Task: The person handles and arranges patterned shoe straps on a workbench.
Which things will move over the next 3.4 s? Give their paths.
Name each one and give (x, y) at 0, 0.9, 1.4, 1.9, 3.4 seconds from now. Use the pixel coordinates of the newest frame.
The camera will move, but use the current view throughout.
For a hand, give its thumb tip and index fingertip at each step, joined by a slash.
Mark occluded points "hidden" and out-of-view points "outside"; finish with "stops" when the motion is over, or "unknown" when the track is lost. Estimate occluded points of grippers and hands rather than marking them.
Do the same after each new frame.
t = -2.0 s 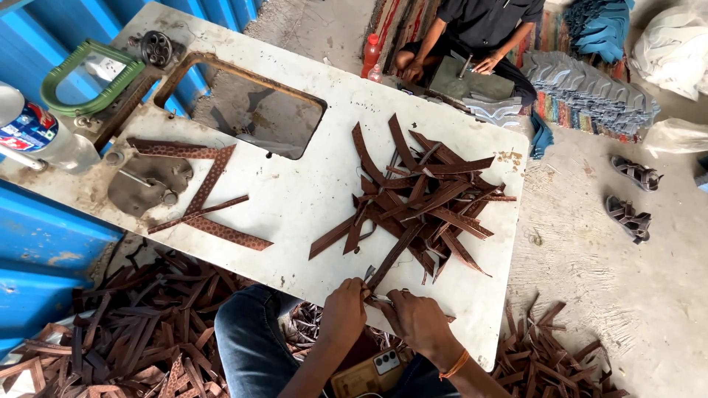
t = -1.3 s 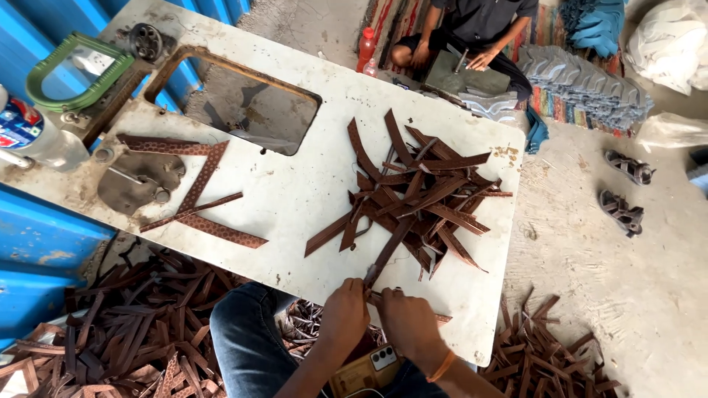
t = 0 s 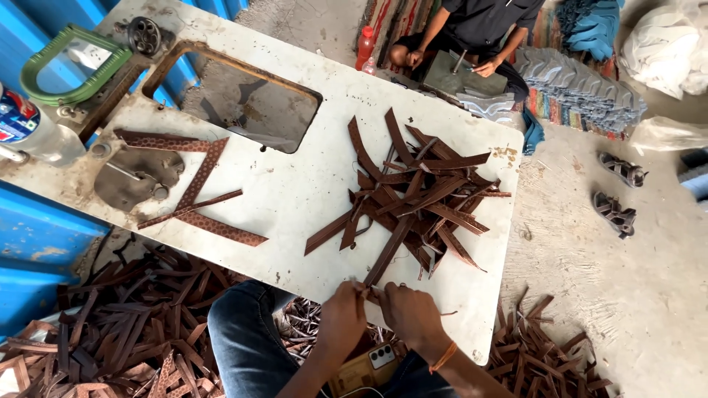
left hand: (362, 296)/(360, 293) (357, 286)/(361, 288) (359, 285)/(360, 289) (356, 284)/(361, 287) (346, 285)/(349, 292)

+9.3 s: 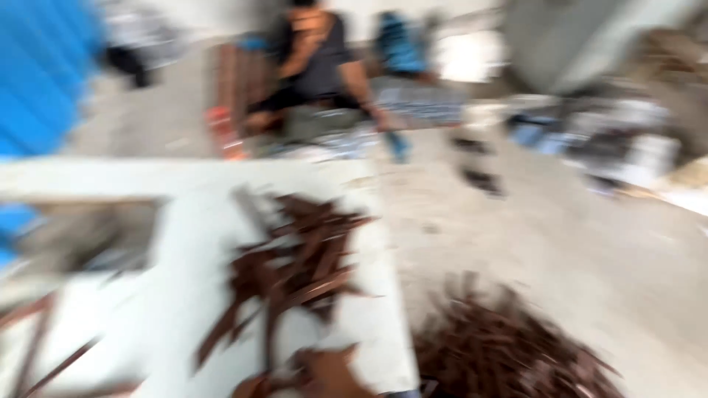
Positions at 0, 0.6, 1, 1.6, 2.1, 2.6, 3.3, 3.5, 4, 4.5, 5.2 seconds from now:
red-handled thread snips: hidden (285, 380) (279, 379) (276, 380) (275, 380) (275, 377) (273, 378) (278, 380) (275, 383) (274, 384) (277, 395)
brown Y-shaped shoe strap: (272, 370) (270, 379) (267, 379) (265, 379) (261, 380) (264, 378) (263, 380) (266, 379) (265, 380) (259, 387) (258, 390)
right hand: (307, 386)/(312, 377) (289, 387)/(295, 380) (285, 387)/(297, 381) (277, 388)/(291, 382) (279, 388)/(292, 378) (283, 385)/(291, 378) (276, 383)/(290, 372) (279, 386)/(289, 378) (275, 391)/(285, 379) (273, 395)/(286, 381) outside/(281, 370)

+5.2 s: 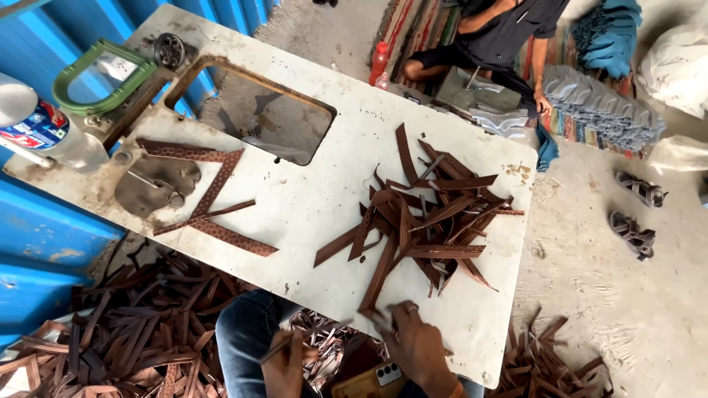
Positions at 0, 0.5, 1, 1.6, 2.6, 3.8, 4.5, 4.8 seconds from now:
red-handled thread snips: (382, 321) (384, 272) (385, 318) (401, 309) (391, 318) (389, 316) (390, 316) (383, 314)
brown Y-shaped shoe strap: (409, 251) (409, 251) (374, 299) (371, 299) (377, 306) stops
left hand: (298, 335)/(302, 331) (348, 357)/(354, 360) (366, 306)/(364, 296) (373, 315)/(372, 303) (374, 319)/(373, 310) (372, 317)/(370, 313) (373, 319)/(368, 312) (364, 311)/(365, 308)
right hand: (377, 327)/(392, 304) (381, 297)/(385, 273) (386, 329)/(390, 309) (395, 312)/(396, 314) (391, 324)/(404, 329) (386, 321)/(399, 324) (386, 320)/(401, 328) (386, 319)/(395, 326)

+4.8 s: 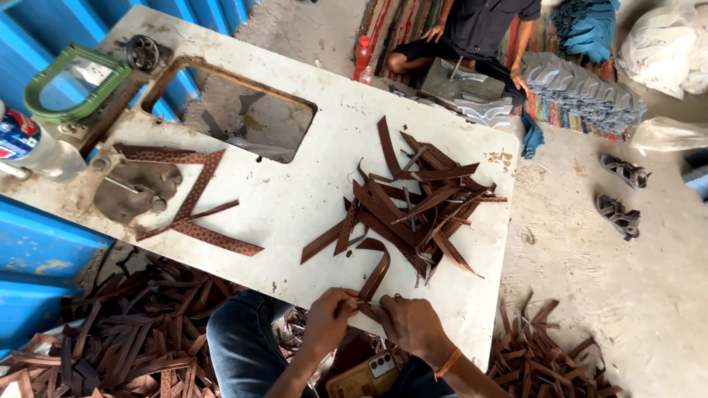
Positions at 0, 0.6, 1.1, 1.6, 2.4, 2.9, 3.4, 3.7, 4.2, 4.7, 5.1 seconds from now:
red-handled thread snips: (374, 306) (372, 305) (377, 306) (373, 307) (379, 302) (378, 300) (378, 308) (388, 310) (390, 309) (380, 302) (376, 298)
left hand: (355, 304)/(356, 301) (353, 307)/(353, 305) (352, 317)/(351, 306) (352, 324)/(356, 308) (354, 308)/(355, 296) (352, 305)/(355, 295) (346, 294)/(349, 293) (357, 307)/(356, 302) (372, 301)/(366, 295) (365, 317)/(363, 301) (362, 299)/(356, 297)
right hand: (376, 311)/(386, 318) (369, 309)/(383, 312) (373, 312)/(382, 313) (371, 312)/(386, 315) (373, 303)/(391, 314) (374, 303)/(392, 315) (372, 316)/(387, 300) (390, 320)/(393, 296) (384, 318)/(397, 298) (378, 307)/(390, 311) (375, 304)/(387, 311)

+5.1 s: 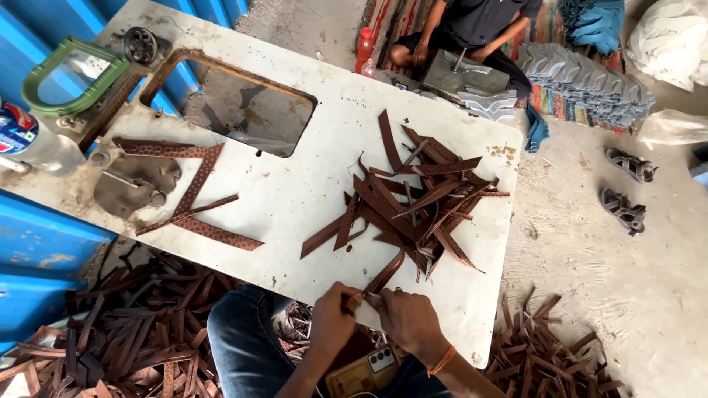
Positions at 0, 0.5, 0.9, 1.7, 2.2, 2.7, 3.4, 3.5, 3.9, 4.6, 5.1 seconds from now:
red-handled thread snips: (374, 296) (371, 299) (373, 300) (381, 323) (405, 297) (429, 271) (408, 327) (414, 331) (481, 319) (386, 301) (397, 313)
brown Y-shaped shoe strap: (366, 294) (364, 296) (364, 297) (371, 312) (103, 346) hidden hidden hidden hidden hidden hidden
brown Y-shaped shoe strap: hidden hidden hidden hidden (400, 240) (404, 254) (372, 300) (362, 277) (362, 287) stops
left hand: (360, 297)/(354, 295) (358, 298)/(353, 298) (356, 297)/(351, 297) (316, 309)/(318, 308) (325, 339)/(312, 322) (362, 324)/(372, 321) (373, 292)/(382, 287) (355, 277)/(359, 271) (354, 280)/(356, 259) (368, 306)/(360, 291) (361, 291)/(362, 292)
right hand: (373, 302)/(385, 309) (371, 304)/(384, 310) (369, 305)/(385, 309) (386, 331)/(384, 317) (334, 314)/(332, 297) (422, 274)/(423, 272) (395, 328)/(387, 321) (395, 330)/(389, 323) (459, 310)/(455, 306) (382, 297)/(385, 296) (377, 311)/(390, 307)

